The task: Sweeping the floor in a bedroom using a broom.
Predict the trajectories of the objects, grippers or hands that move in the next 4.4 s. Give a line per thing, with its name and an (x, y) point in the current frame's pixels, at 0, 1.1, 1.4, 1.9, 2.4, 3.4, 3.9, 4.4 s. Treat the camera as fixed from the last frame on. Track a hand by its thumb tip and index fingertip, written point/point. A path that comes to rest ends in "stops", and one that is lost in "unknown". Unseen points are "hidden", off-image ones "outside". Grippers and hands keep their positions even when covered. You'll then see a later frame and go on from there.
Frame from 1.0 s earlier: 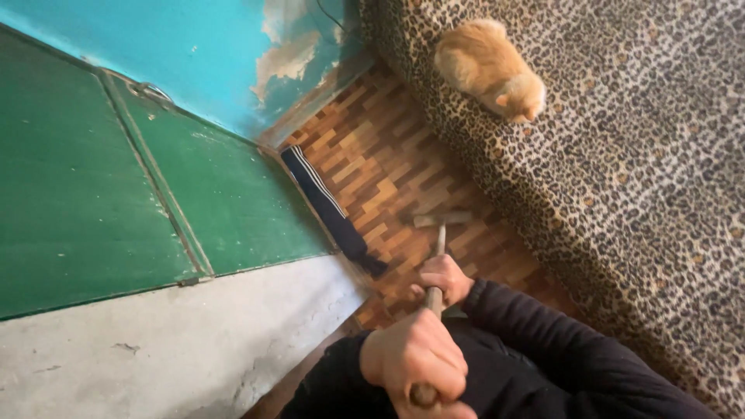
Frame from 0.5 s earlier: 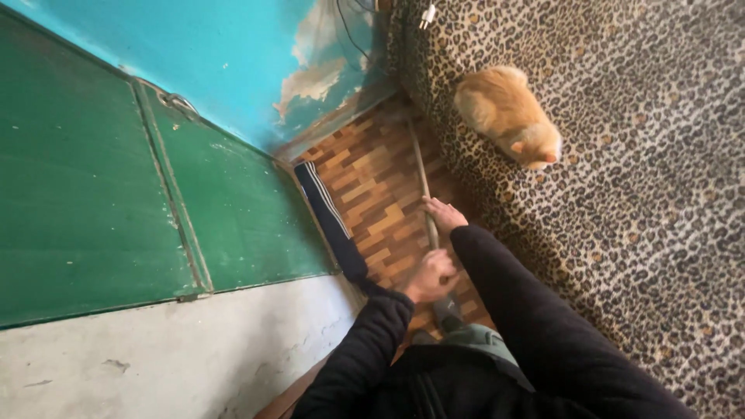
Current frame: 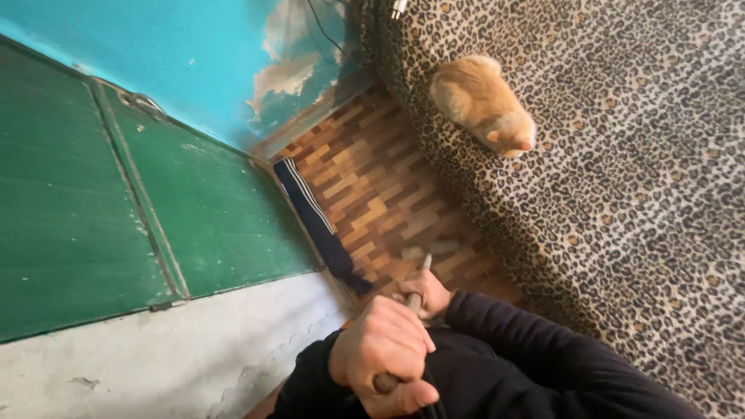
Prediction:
wooden-handled broom: (419, 286) outside outside (432, 395) outside outside outside outside
left hand: (436, 401)/(390, 378) outside outside outside outside outside outside outside
right hand: (398, 293)/(416, 294) (452, 397)/(468, 406) (435, 413)/outside (423, 388)/(424, 386) outside outside outside outside

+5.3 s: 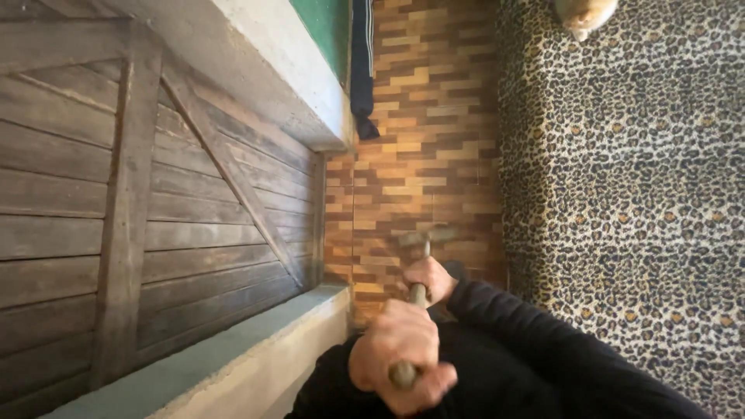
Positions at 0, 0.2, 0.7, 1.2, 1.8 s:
wooden-handled broom: (421, 279) (439, 229) (460, 210) (465, 231) (468, 237)
left hand: (452, 377)/(404, 370) (477, 341)/(443, 340) (484, 302)/(459, 311) (503, 353)/(467, 352) (469, 353)/(433, 349)
right hand: (403, 285)/(416, 285) (423, 232)/(428, 238) (437, 223)/(445, 218) (442, 238)/(446, 238) (447, 243)/(451, 243)

